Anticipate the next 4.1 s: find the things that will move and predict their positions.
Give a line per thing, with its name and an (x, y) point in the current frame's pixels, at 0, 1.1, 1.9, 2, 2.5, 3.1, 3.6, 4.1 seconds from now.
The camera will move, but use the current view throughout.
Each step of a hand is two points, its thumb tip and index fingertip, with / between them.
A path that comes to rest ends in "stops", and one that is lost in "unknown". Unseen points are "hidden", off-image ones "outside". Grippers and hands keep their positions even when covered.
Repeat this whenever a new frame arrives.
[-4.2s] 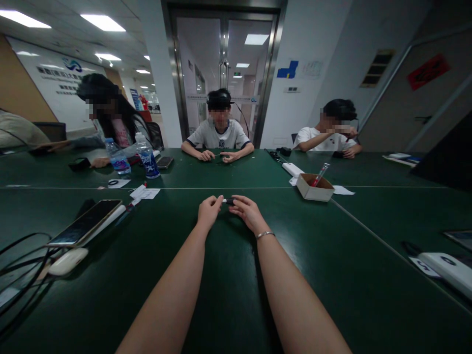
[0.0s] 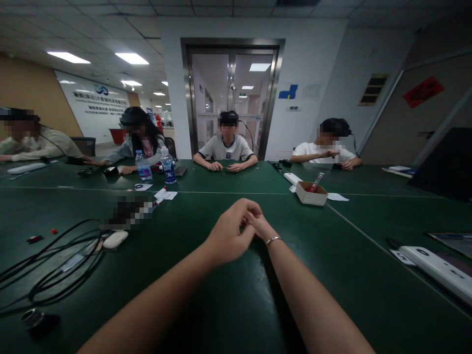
left hand: (251, 225)/(261, 217) (229, 207)/(230, 203) (231, 208)/(233, 206) (232, 209)/(234, 205) (232, 205)/(232, 205) (230, 205)/(231, 203) (230, 205)/(231, 203) (230, 204)/(234, 207)

